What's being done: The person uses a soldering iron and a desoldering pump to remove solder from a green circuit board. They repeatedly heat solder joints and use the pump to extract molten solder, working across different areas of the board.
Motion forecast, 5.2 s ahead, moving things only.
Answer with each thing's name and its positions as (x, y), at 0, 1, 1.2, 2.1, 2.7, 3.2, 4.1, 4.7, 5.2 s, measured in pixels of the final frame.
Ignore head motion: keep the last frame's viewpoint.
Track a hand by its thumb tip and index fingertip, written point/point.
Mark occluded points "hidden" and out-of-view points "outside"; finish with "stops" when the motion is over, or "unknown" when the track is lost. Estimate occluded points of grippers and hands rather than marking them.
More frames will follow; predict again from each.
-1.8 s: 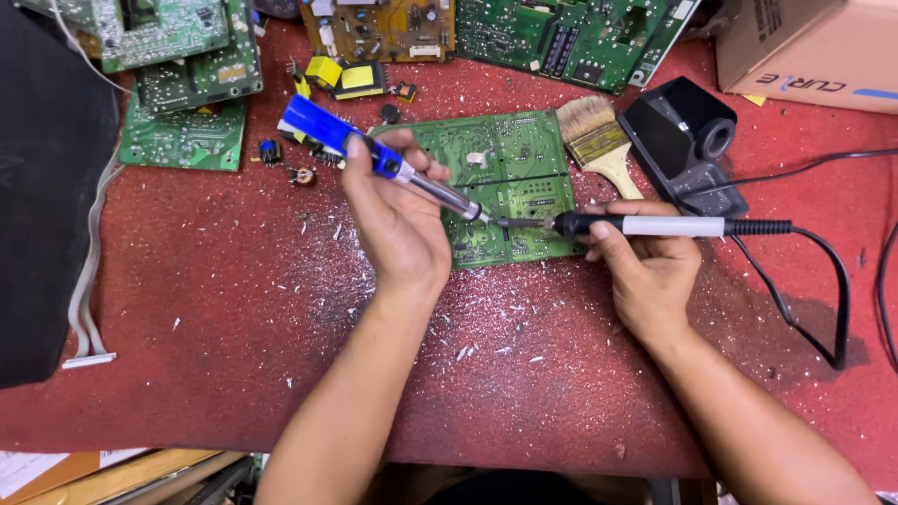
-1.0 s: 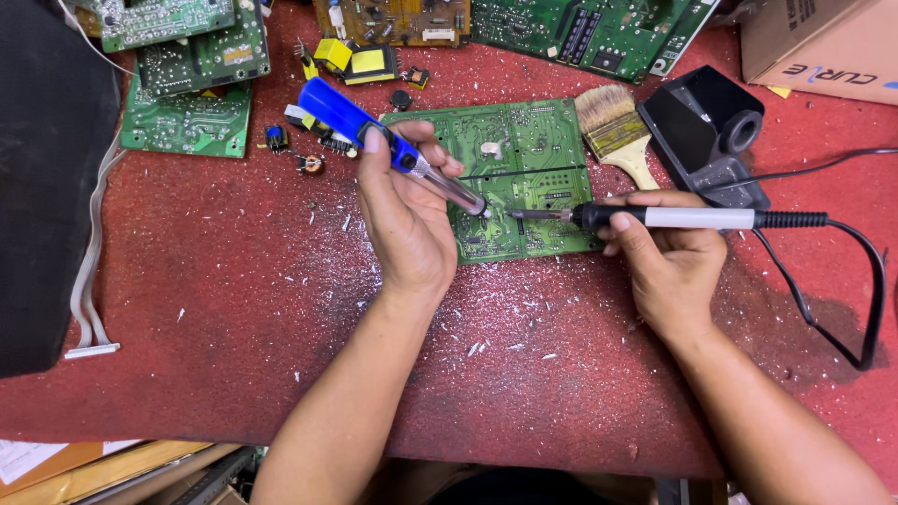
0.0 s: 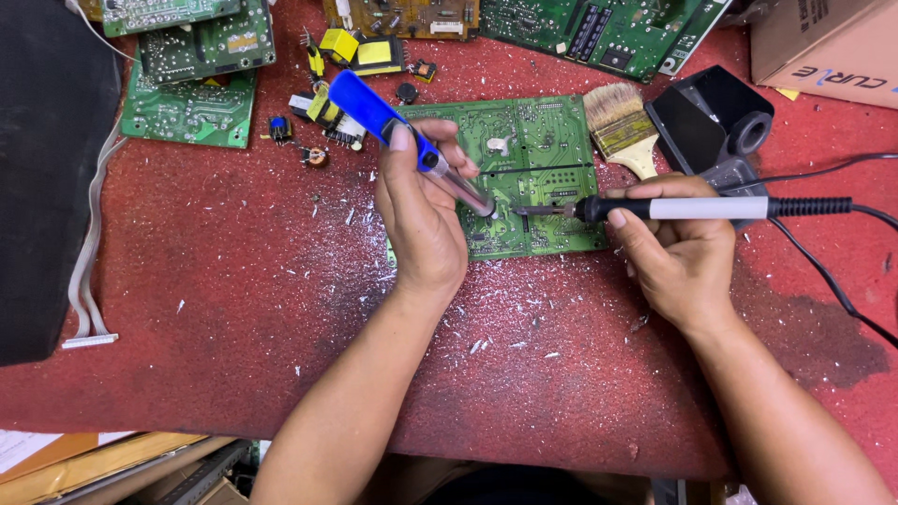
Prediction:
blue and silver desoldering pump: (418, 149) (419, 149) (421, 150) (411, 144) (411, 145) (420, 150) (363, 159) (396, 149) (394, 132)
grey and black soldering iron: (676, 209) (669, 229) (667, 231) (666, 232) (670, 230) (671, 224) (705, 214) (698, 214) (678, 220)
left hand: (396, 136)/(447, 130) (404, 141)/(448, 134) (406, 142)/(450, 135) (419, 147)/(434, 112) (434, 138)/(427, 103) (440, 142)/(435, 110) (233, 130)/(391, 183) (374, 110)/(393, 74) (402, 116)/(401, 85)
right hand: (617, 213)/(634, 194) (607, 229)/(626, 206) (606, 231)/(627, 211) (606, 234)/(624, 214) (610, 230)/(628, 211) (612, 229)/(631, 206) (661, 206)/(674, 193) (653, 208)/(666, 197) (632, 218)/(644, 202)

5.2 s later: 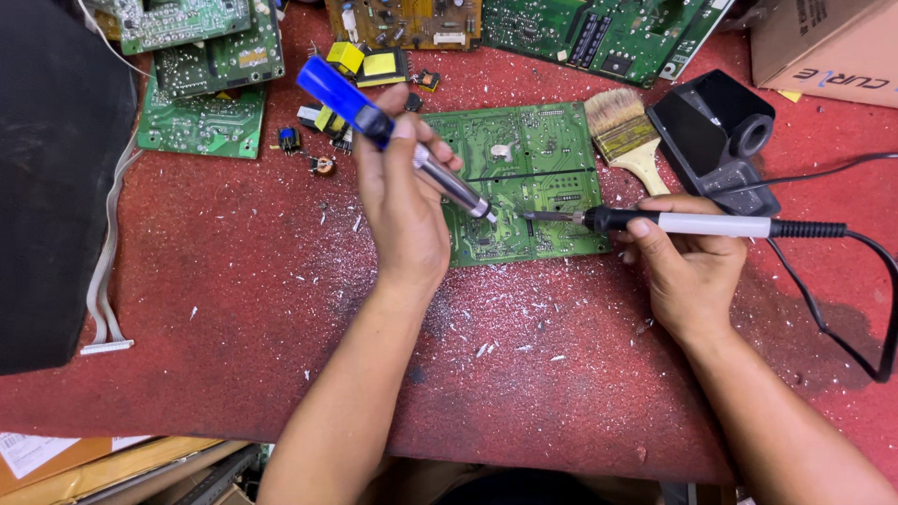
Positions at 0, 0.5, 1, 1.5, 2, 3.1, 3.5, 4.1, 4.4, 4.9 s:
blue and silver desoldering pump: (400, 142) (410, 142) (412, 141) (425, 143) (425, 145) (434, 148) (435, 148) (438, 152) (439, 152) (458, 159)
grey and black soldering iron: (681, 223) (677, 223) (677, 228) (672, 238) (666, 250) (663, 263) (662, 263) (661, 266) (662, 265) (712, 235)
left hand: (407, 126)/(406, 96) (416, 129)/(417, 96) (422, 132)/(422, 98) (447, 134)/(434, 99) (445, 138)/(425, 94) (451, 148)/(439, 101) (454, 145)/(444, 101) (456, 151)/(446, 107) (457, 152)/(447, 108) (490, 169)/(487, 126)
right hand: (635, 221)/(646, 205) (632, 221)/(643, 206) (630, 221)/(644, 210) (622, 234)/(635, 218) (616, 248)/(626, 230) (615, 267)/(620, 245) (616, 269)/(617, 248) (616, 272)/(618, 250) (617, 271)/(619, 246) (661, 234)/(676, 212)

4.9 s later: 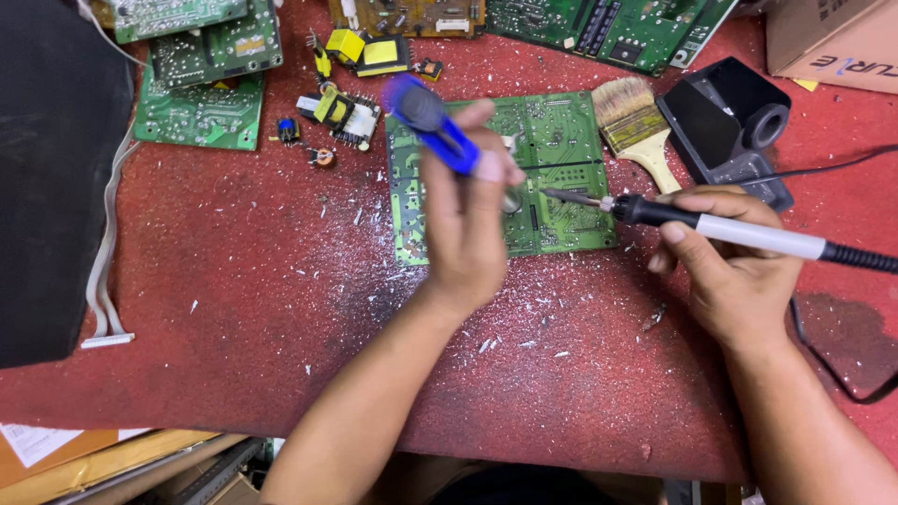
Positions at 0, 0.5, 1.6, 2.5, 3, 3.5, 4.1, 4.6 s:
blue and silver desoldering pump: (457, 151) (420, 181) (407, 128) (424, 126) (417, 118) (412, 116) (428, 149) (402, 158)
grey and black soldering iron: (721, 229) (690, 229) (683, 223) (683, 236) (681, 239) stops
left hand: (491, 162)/(489, 116) (363, 119)/(441, 206) (428, 119)/(415, 83) (442, 122)/(422, 73) (436, 130)/(427, 82) (442, 130)/(436, 99) (408, 155)/(446, 211) (385, 143)/(444, 153)
right hand: (669, 228)/(684, 205) (641, 223)/(653, 205) (639, 216)/(646, 203) (636, 232)/(644, 213) (630, 233)/(636, 215) stops

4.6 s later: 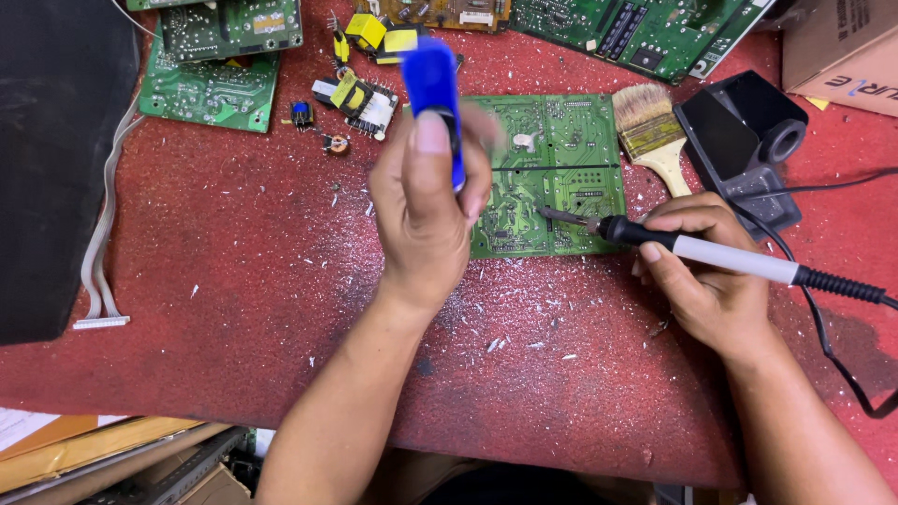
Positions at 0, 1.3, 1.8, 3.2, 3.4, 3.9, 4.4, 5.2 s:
blue and silver desoldering pump: (446, 147) (453, 128) (459, 132) (457, 153) (440, 144) (431, 129) stops
grey and black soldering iron: (700, 251) (697, 258) (696, 259) (725, 236) (718, 236) (708, 234) stops
left hand: (434, 130)/(488, 145) (471, 124)/(470, 85) (480, 130)/(476, 90) (435, 104)/(486, 103) (419, 103)/(441, 74) (405, 108)/(438, 83) (416, 105)/(444, 80) (444, 109)/(451, 80)
right hand: (650, 245)/(654, 226) (653, 255)/(645, 231) (653, 254)/(643, 231) (685, 232)/(679, 209) (677, 230)/(673, 207) (667, 228)/(665, 205) (667, 227)/(661, 204) (661, 229)/(653, 205)

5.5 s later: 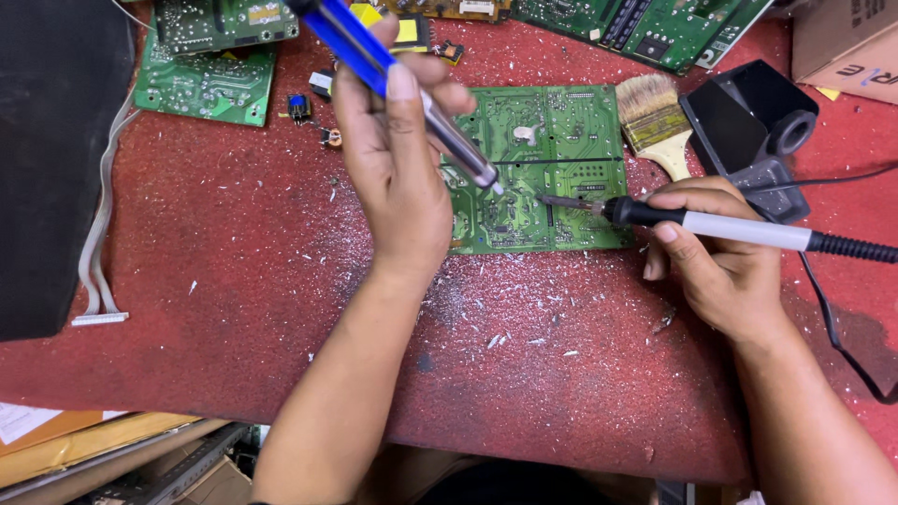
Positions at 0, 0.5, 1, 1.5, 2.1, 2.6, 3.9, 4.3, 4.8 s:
blue and silver desoldering pump: (396, 87) (418, 117) (398, 97) (394, 112) (428, 113) (433, 111) (429, 110) (443, 117) (453, 121)
left hand: (397, 79)/(388, 30) (374, 133)/(459, 115) (391, 90)/(409, 58) (341, 81)/(425, 71) (395, 88)/(461, 85) (405, 88)/(468, 87) (443, 103)/(442, 62) (458, 111)/(455, 75) (467, 117)/(467, 81)
right hand: (665, 225)/(658, 201) (660, 235)/(667, 192) (659, 240)/(689, 179) (656, 245)/(677, 207) (668, 229)/(670, 206) stops

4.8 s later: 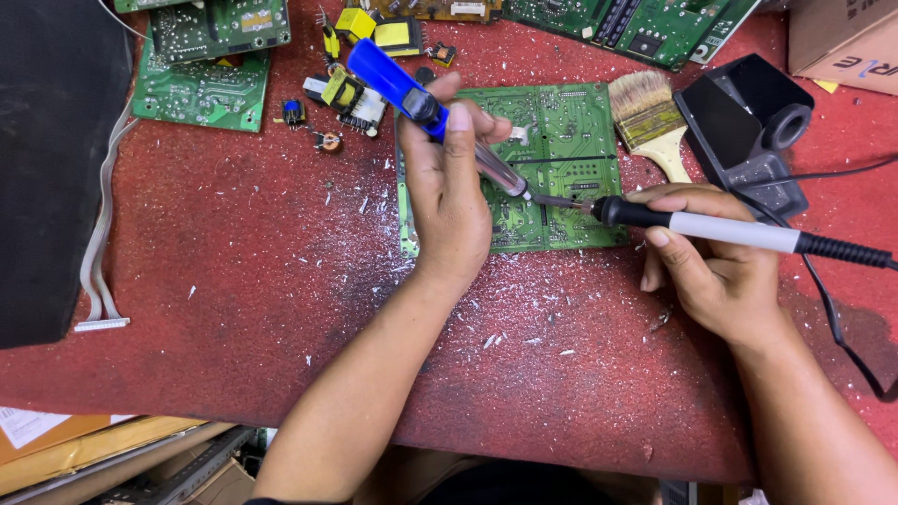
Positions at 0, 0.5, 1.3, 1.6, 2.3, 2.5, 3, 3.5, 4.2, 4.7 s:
blue and silver desoldering pump: (441, 123) (381, 116) (421, 139) (419, 128) (421, 120) (422, 120) (421, 118) (422, 118) (426, 110) (439, 106)
grey and black soldering iron: (697, 226) (775, 195) (716, 208) (707, 208) (705, 209) (706, 209) (705, 209) (705, 212) (691, 236) (661, 274)
left hand: (454, 120)/(454, 84) (405, 111)/(415, 75) (393, 92)/(420, 50) (382, 94)/(437, 70) (411, 93)/(435, 68) (413, 94)/(437, 70) (414, 94)/(434, 69) (418, 95)/(435, 68) (448, 105)/(435, 60) (459, 107)/(430, 45)
right hand: (657, 231)/(657, 204) (742, 193)/(748, 171) (680, 209)/(682, 185) (671, 210)/(676, 189) (668, 211)/(673, 190) (669, 210)/(674, 188) (668, 212)/(672, 188) (663, 212)/(668, 191) (640, 237)/(649, 213) (612, 267)/(619, 238)

